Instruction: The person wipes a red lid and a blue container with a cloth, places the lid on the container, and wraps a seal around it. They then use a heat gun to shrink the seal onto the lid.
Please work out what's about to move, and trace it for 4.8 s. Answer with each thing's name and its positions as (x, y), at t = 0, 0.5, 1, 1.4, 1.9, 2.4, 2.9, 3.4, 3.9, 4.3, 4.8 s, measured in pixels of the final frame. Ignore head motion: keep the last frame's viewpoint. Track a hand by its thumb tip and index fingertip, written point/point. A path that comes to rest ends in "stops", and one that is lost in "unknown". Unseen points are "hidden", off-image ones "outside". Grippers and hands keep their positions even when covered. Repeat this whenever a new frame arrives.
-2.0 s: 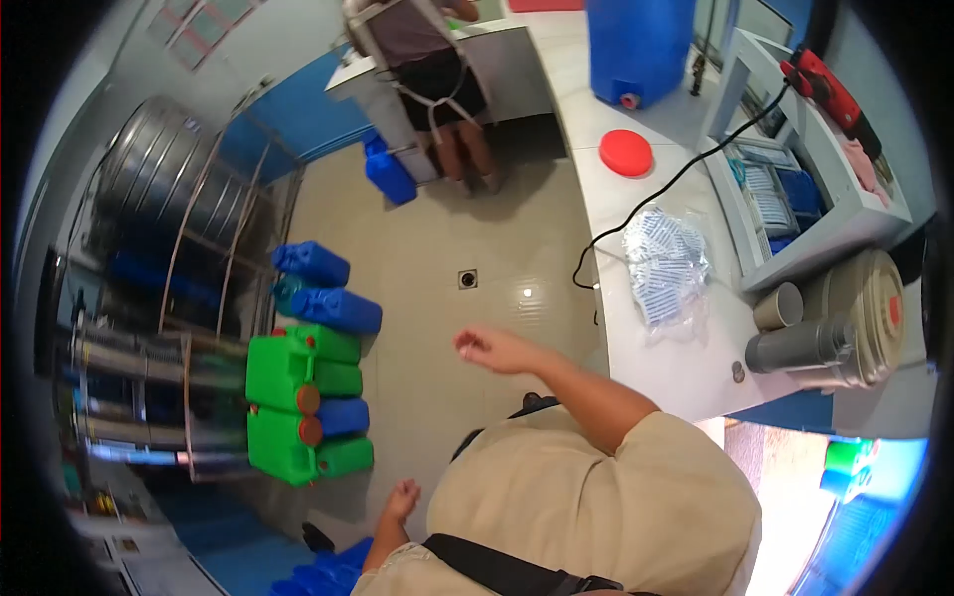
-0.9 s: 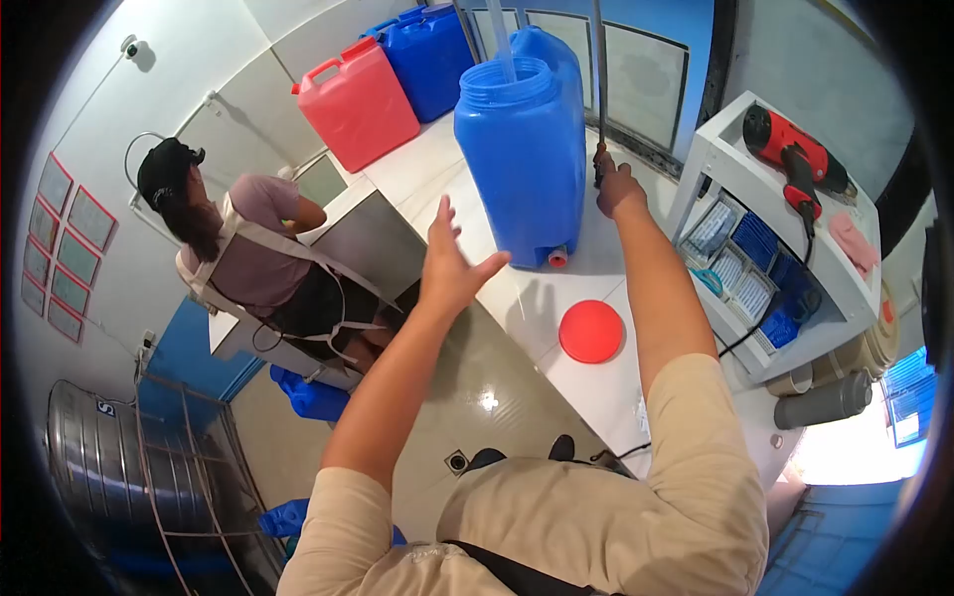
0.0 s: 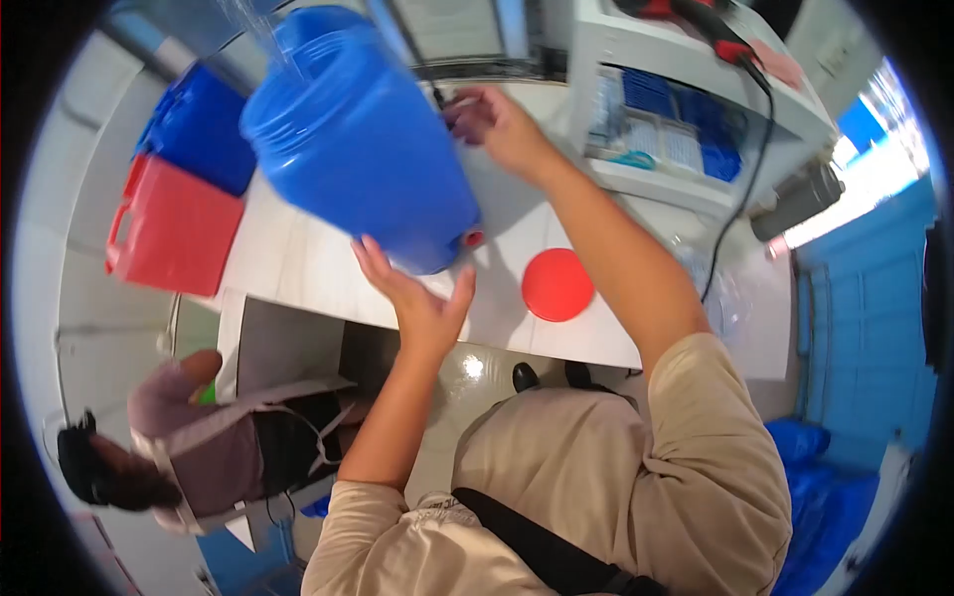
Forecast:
red round lid: (558, 285) (561, 286) (558, 284) (546, 281) (579, 242) (598, 282) (575, 264) (598, 281) (591, 264) (599, 290) (586, 266)
pink cloth: (775, 63) (775, 63) (760, 55) (790, 32) (629, 226) (617, 244) (605, 293) (631, 239) (612, 307) (604, 274) (631, 302)
left hand: (471, 272)/(368, 241) (569, 334)/(547, 261) (575, 325)/(540, 272) (560, 312)/(520, 260) (540, 216)/(605, 201) (553, 242)/(626, 234) (527, 242)/(601, 226) (551, 253)/(624, 235) (535, 248)/(607, 221) (560, 256)/(637, 236) (533, 246)/(611, 212)
right hand: (460, 119)/(453, 96) (717, 268)/(707, 247) (767, 55)/(784, 65) (814, 45)/(810, 35) (640, 252)/(649, 204) (635, 276)/(617, 246) (626, 335)/(601, 326) (654, 263)/(638, 238) (630, 345)/(612, 323) (647, 316)/(630, 292) (654, 333)/(649, 302)

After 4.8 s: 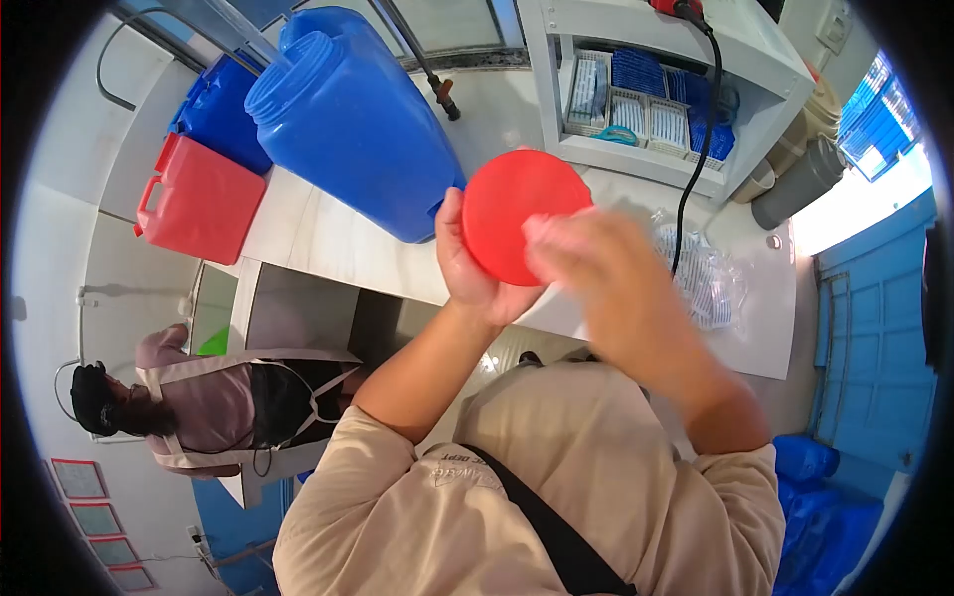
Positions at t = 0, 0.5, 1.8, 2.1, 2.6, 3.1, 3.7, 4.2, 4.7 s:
red round lid: (526, 216) (550, 237) (550, 264) (540, 256) (509, 197) (561, 247) (547, 238) (499, 211) (503, 206)
pink cloth: (549, 238) (560, 188) (525, 182) (529, 178) (608, 220) (622, 195) (511, 187) (548, 208) (517, 254)
left hand: (450, 184)/(533, 156) (476, 196)/(557, 171) (508, 186)/(585, 186) (481, 170)/(586, 169) (424, 169)/(522, 128) (500, 233)/(565, 165) (446, 196)/(532, 152) (417, 180)/(507, 139) (414, 205)/(503, 162)
right hand: (568, 268)/(553, 231) (578, 214)/(558, 183) (583, 216)/(548, 178) (543, 240)/(521, 204) (597, 248)/(590, 229) (617, 200)/(612, 165) (523, 265)/(490, 248) (570, 253)/(539, 228) (513, 320)/(498, 301)

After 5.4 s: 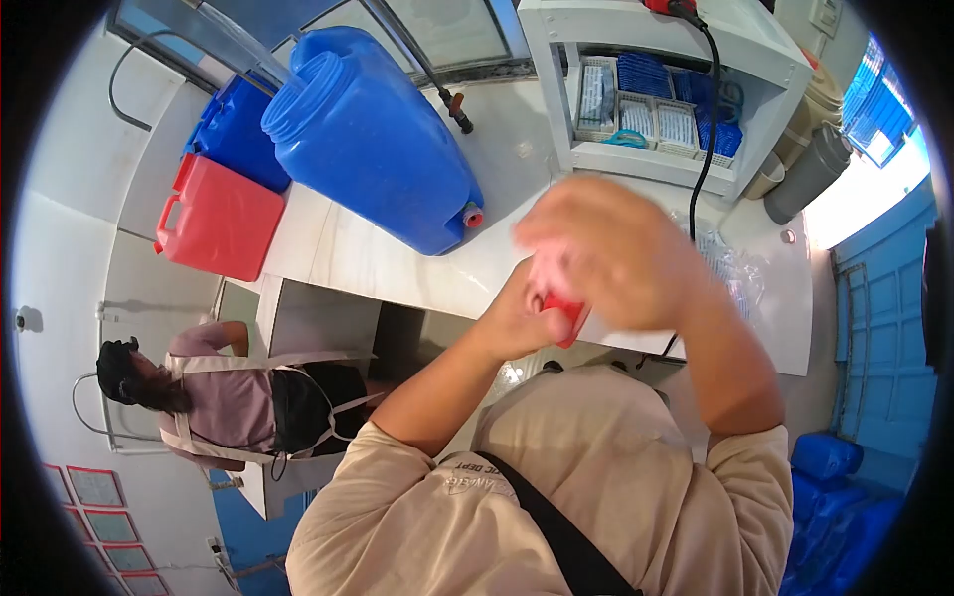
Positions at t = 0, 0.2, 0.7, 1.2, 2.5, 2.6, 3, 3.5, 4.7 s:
red round lid: (566, 310) (579, 222) (505, 243) (541, 266) (567, 226) (567, 231) (517, 214) (524, 258) (528, 244)
pink cloth: (552, 268) (513, 256) (549, 205) (543, 182) (567, 219) (547, 268) (522, 250) (527, 200) (609, 229)
left hand: (552, 285)/(586, 235) (561, 325)/(590, 220) (402, 226)/(503, 158) (466, 208)/(542, 164) (599, 323)/(554, 173) (590, 328)/(547, 177) (425, 223)/(479, 146) (437, 207)/(510, 157) (424, 222)/(516, 150)
right hand: (573, 253)/(540, 239) (553, 292)/(521, 278) (569, 268)/(541, 233) (555, 256)/(525, 216) (594, 289)/(556, 268) (568, 333)/(538, 328) (527, 298)/(492, 279) (539, 248)/(501, 208) (608, 247)/(597, 201)

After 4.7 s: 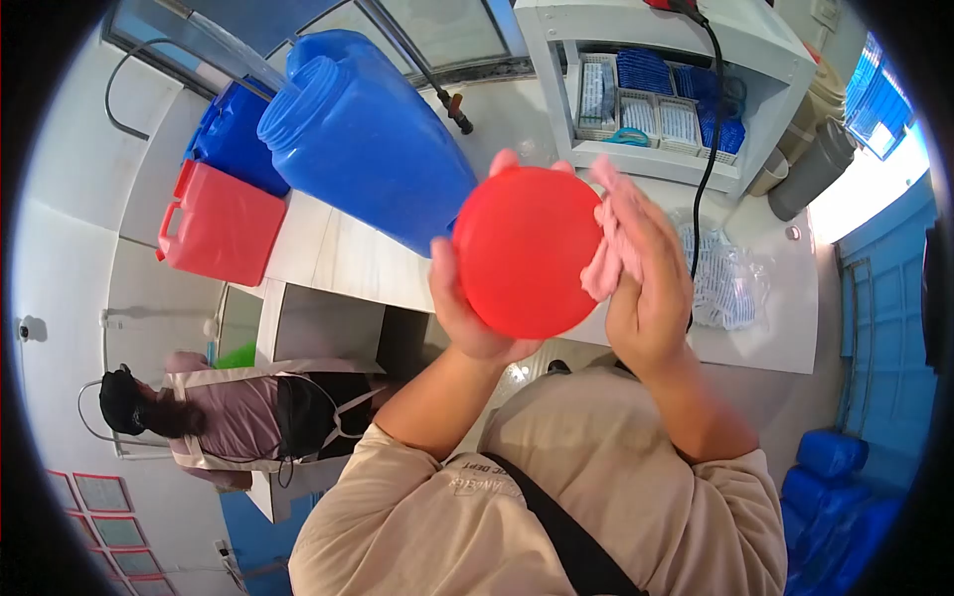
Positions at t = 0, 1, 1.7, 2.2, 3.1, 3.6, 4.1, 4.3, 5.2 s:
red round lid: (529, 252) (525, 257) (599, 227) (543, 217) (567, 270) (523, 226) (530, 254) (553, 216) (594, 298)
pink cloth: (613, 235) (587, 245) (549, 206) (513, 248) (537, 224) (504, 272) (582, 232) (494, 242) (585, 237)
left hand: (422, 233)/(515, 155) (423, 274)/(511, 153) (487, 241)/(533, 146) (412, 211)/(510, 136) (485, 255)/(543, 186) (414, 219)/(503, 157) (425, 239)/(516, 166) (438, 218)/(512, 168) (533, 267)/(603, 186)
right hand: (611, 253)/(600, 207) (573, 294)/(555, 261) (532, 319)/(501, 278) (521, 350)/(484, 322) (547, 297)/(520, 266) (534, 353)/(494, 321) (582, 276)/(559, 227) (511, 336)/(477, 302) (603, 231)/(571, 189)

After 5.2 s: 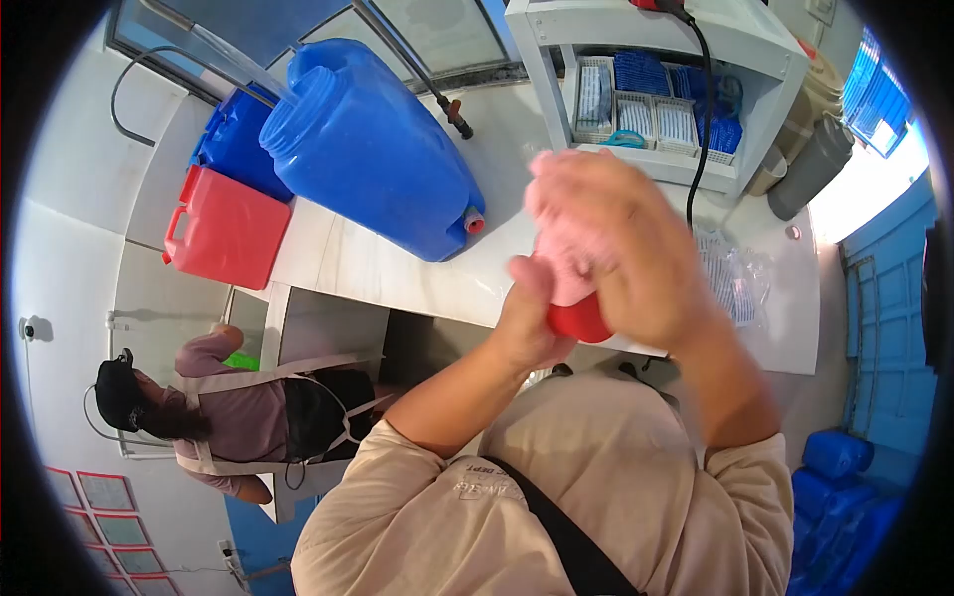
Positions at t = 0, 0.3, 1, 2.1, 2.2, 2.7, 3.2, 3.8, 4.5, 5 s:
red round lid: (578, 298) (514, 248) (538, 208) (670, 231) (662, 280) (622, 249) (599, 213) (641, 231) (646, 236) (685, 265)
pink cloth: (566, 238) (568, 238) (543, 274) (661, 263) (673, 250) (661, 289) (641, 295) (666, 282) (680, 312) (731, 280)
left hand: (515, 268)/(589, 189) (408, 234)/(517, 164) (426, 224)/(518, 174) (545, 226)/(648, 152) (587, 238)/(647, 172) (518, 250)/(625, 162) (472, 239)/(574, 166) (541, 222)/(627, 140) (538, 245)/(613, 164) (607, 253)/(685, 185)
right hand: (585, 232)/(550, 192) (579, 287)/(560, 249) (548, 351)/(520, 317) (685, 311)/(645, 294) (694, 264)/(669, 224) (677, 322)/(656, 279) (659, 361)/(644, 340) (686, 313)/(668, 268) (686, 334)/(693, 284) (737, 291)/(736, 258)

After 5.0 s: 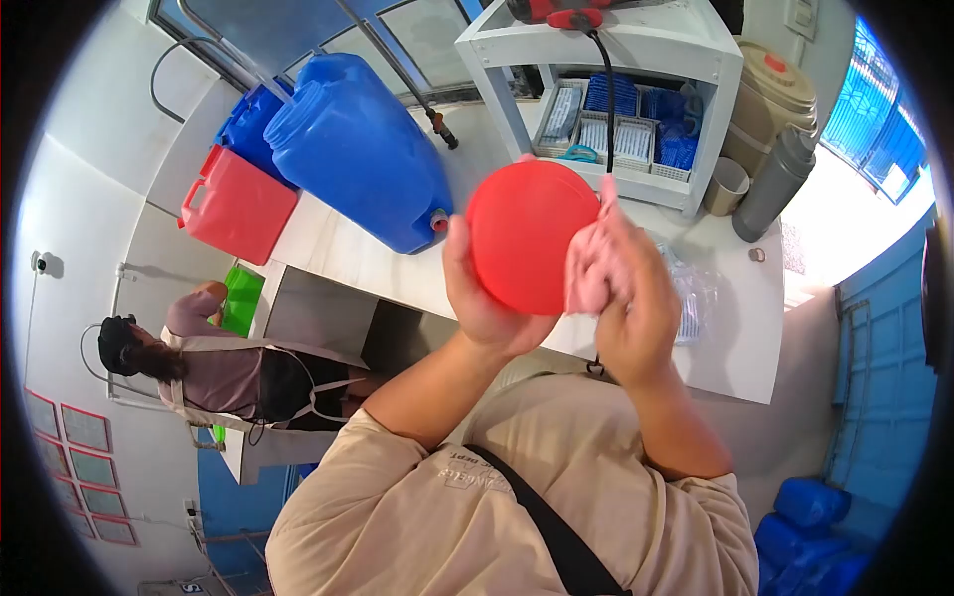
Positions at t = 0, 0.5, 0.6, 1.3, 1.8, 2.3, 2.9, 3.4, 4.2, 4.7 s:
red round lid: (531, 237) (586, 203) (575, 258) (521, 230) (516, 226) (553, 285) (503, 220) (496, 242) (491, 273) (488, 233)
pink cloth: (595, 259) (559, 224) (593, 226) (611, 217) (587, 247) (557, 228) (495, 258) (542, 212) (514, 187) (459, 154)
left hand: (441, 217)/(545, 171) (602, 308)/(570, 165) (611, 315)/(561, 167) (434, 254)/(481, 166) (420, 231)/(498, 163) (588, 326)/(579, 212) (395, 213)/(492, 161) (420, 218)/(512, 163) (512, 326)/(480, 223) (487, 271)/(456, 217)
right hand: (608, 273)/(594, 235) (573, 299)/(543, 280) (593, 261)/(575, 230) (620, 239)/(619, 187) (595, 262)/(626, 189) (581, 270)/(544, 246) (512, 313)/(479, 286) (540, 271)/(514, 225) (537, 169)/(514, 159) (484, 132)/(459, 122)

